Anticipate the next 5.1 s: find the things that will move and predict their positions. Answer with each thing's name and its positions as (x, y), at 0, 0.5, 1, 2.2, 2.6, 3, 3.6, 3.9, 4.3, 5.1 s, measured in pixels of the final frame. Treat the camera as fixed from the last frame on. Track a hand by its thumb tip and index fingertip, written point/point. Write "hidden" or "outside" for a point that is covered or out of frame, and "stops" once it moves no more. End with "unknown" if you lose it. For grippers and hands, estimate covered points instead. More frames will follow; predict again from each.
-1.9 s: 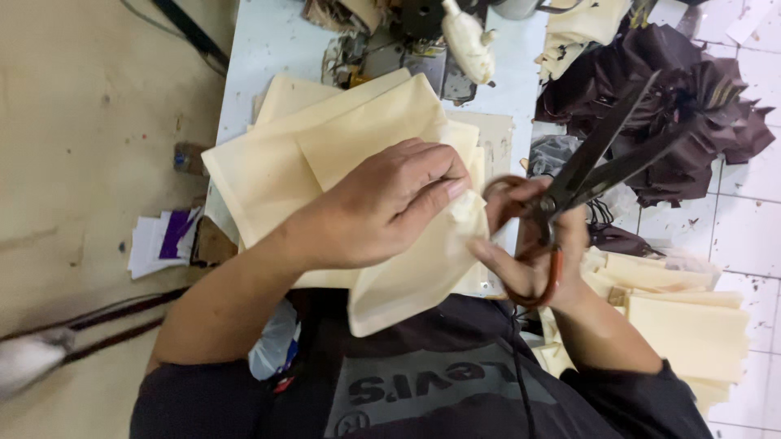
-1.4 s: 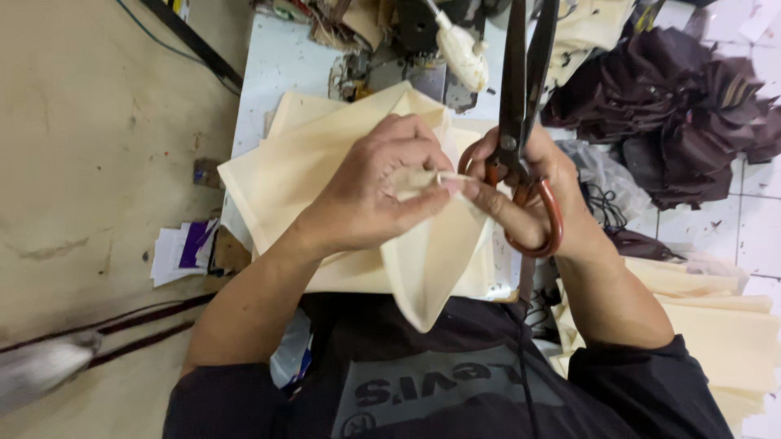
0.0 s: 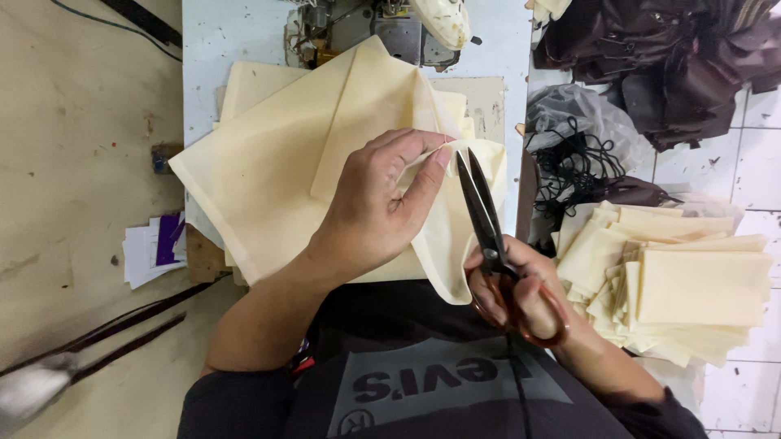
large scissors with red-brown handles: (493, 254) (489, 253) (488, 257) (482, 261) (494, 269) (485, 272) (485, 272) (488, 268) (503, 271) (517, 287)
cream fabric pouch: (403, 159) (393, 159) (398, 158) (407, 150) (402, 159) (405, 158) (406, 155) (411, 155) (401, 163) (364, 198)
left hand: (443, 156)/(452, 152) (446, 155)/(454, 147) (452, 158)/(458, 149) (465, 167)/(466, 161) (463, 170)/(461, 173) (462, 172)/(463, 170) (462, 176)/(463, 171) (462, 176)/(466, 168) (465, 188)/(470, 181) (459, 204)/(440, 212)
right hand: (531, 284)/(466, 267) (529, 284)/(465, 264) (530, 286)/(463, 267) (513, 298)/(455, 269) (545, 299)/(463, 281) (532, 304)/(456, 280) (532, 305)/(455, 280) (532, 301)/(459, 279) (537, 305)/(476, 281) (561, 323)/(492, 299)

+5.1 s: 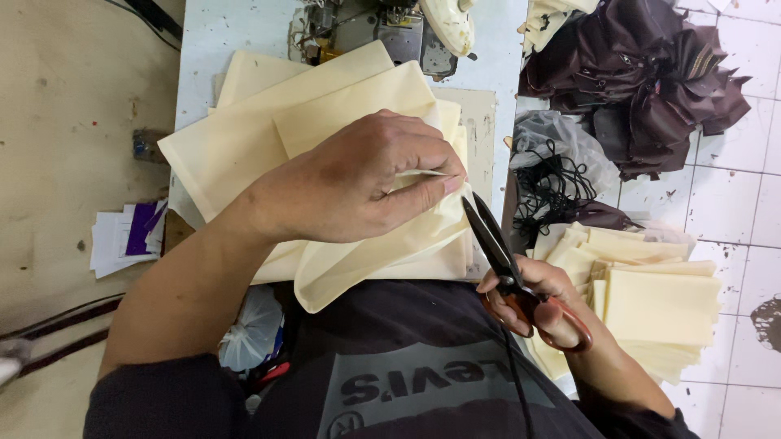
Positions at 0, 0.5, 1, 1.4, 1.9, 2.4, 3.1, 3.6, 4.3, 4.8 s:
large scissors with red-brown handles: (508, 278) (512, 283) (524, 274) (527, 267) (520, 264) (533, 263) (532, 244) (528, 241) (544, 199) (517, 70)
cream fabric pouch: (372, 177) (373, 180) (346, 171) (335, 154) (326, 156) (330, 160) (364, 183) (363, 184) (364, 180) (329, 194)
left hand: (464, 186)/(443, 196) (452, 201)/(448, 209) (415, 203)/(403, 195) (364, 199)/(397, 230) (373, 219)/(382, 236) (401, 216)/(383, 215) (436, 198)/(395, 209) (431, 194)/(389, 203) (424, 188)/(389, 202) unknown
right hand: (550, 310)/(481, 291) (559, 306)/(487, 299) (579, 298)/(514, 294) (573, 291)/(527, 286) (570, 288)/(519, 274) (574, 300)/(532, 270) (534, 273)/(536, 218) (523, 262)/(530, 215) (540, 216)/(544, 180) (500, 89)/(513, 66)

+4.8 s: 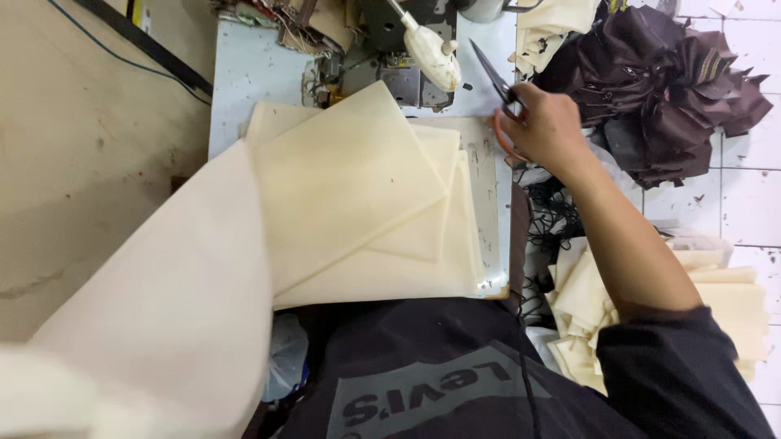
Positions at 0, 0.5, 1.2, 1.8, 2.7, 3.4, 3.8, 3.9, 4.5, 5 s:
large scissors with red-brown handles: (511, 100) (460, 72) (458, 90) stops
cream fabric pouch: (340, 227) (308, 242) (423, 223) (396, 202) (373, 207) (371, 205) (363, 203) (363, 204) (368, 207) (374, 209)
black drawstring cord with pin: (528, 390) (528, 390) (484, 278) (457, 209) (460, 221) (454, 223) (478, 223) (480, 222) (485, 228) (462, 239)
right hand: (498, 118)/(508, 96) (459, 90)/(461, 91) (641, 406)/(622, 411) (477, 208)/(475, 220) (464, 222)/(470, 223) (463, 221)/(461, 214) (457, 223)/(459, 211) (458, 218)/(460, 215) (455, 220)/(461, 221) (466, 232)/(464, 231)

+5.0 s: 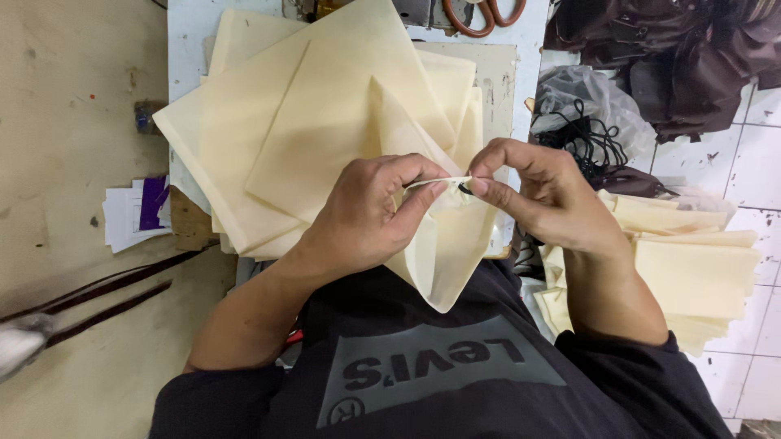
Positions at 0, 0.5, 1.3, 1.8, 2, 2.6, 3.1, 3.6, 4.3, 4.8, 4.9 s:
cream fabric pouch: (366, 152) (371, 147) (374, 142) (382, 138) (374, 138) (361, 130) (370, 132) (371, 137) (375, 119) stops
left hand: (440, 181)/(444, 191) (428, 185)/(439, 182) (422, 179)/(429, 182) (396, 199)/(407, 166) (422, 184)/(424, 179) (431, 171)/(428, 143) (423, 171)/(425, 170) (428, 182)/(436, 180) (414, 184)/(422, 177) (423, 185)/(428, 183) (418, 184)/(421, 182)
right hand: (474, 186)/(472, 184) (467, 186)/(466, 180) (478, 190)/(473, 183) (464, 175)/(465, 178) (463, 176)/(463, 181) (443, 172)/(440, 174) (467, 152)/(469, 159) (451, 173)/(454, 182) (459, 183)/(460, 182) (434, 189)/(431, 188) (449, 187)/(444, 185)

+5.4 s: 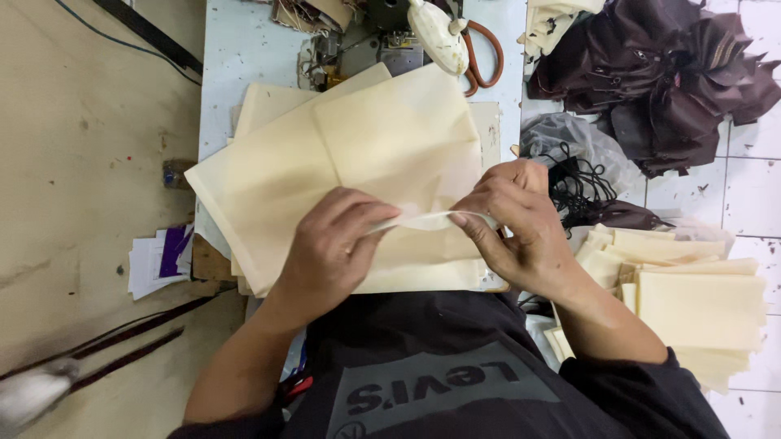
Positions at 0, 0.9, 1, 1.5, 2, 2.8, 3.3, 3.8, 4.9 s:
cream fabric pouch: (405, 156) (399, 154) (405, 152) (399, 155) (399, 145) (400, 146) (385, 159) (392, 168) (401, 158)
left hand: (397, 222)/(403, 215) (421, 226)/(430, 221) (399, 223)/(414, 217) (419, 230)/(424, 223) (420, 228)/(419, 214) (402, 218)/(408, 211) (373, 211)/(382, 186) (413, 225)/(414, 215) (374, 214)/(380, 203)
right hand: (451, 219)/(449, 215) (441, 238)/(442, 222) (452, 229)/(449, 225) (436, 230)/(435, 229) (440, 231)/(444, 217) (462, 243)/(466, 215) (444, 211)/(452, 215) (427, 227)/(426, 226) (463, 231)/(467, 209)

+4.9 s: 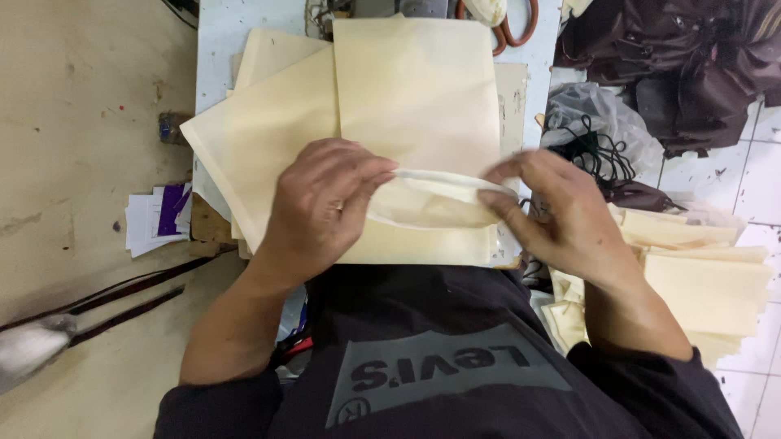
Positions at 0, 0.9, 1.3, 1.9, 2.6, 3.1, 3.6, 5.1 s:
cream fabric pouch: (419, 119) (422, 112) (430, 114) (418, 147) (419, 133) (422, 138) (425, 138) (455, 121)
black drawstring cord with pin: hidden hidden (477, 250) (490, 265) (492, 258) (494, 252) hidden hidden
left hand: (385, 181)/(393, 169) (388, 180)/(392, 179) (333, 165)/(371, 145) (421, 183)/(428, 172) (407, 177)/(404, 170) (407, 187)/(416, 167) (434, 198)/(437, 195) (391, 171)/(420, 165)
right hand: (481, 204)/(487, 180) (493, 187)/(486, 185) (488, 173)/(481, 166) (463, 186)/(459, 189) (485, 205)/(494, 187) (461, 182)/(461, 179) (440, 199)/(435, 200) (477, 190)/(473, 183)

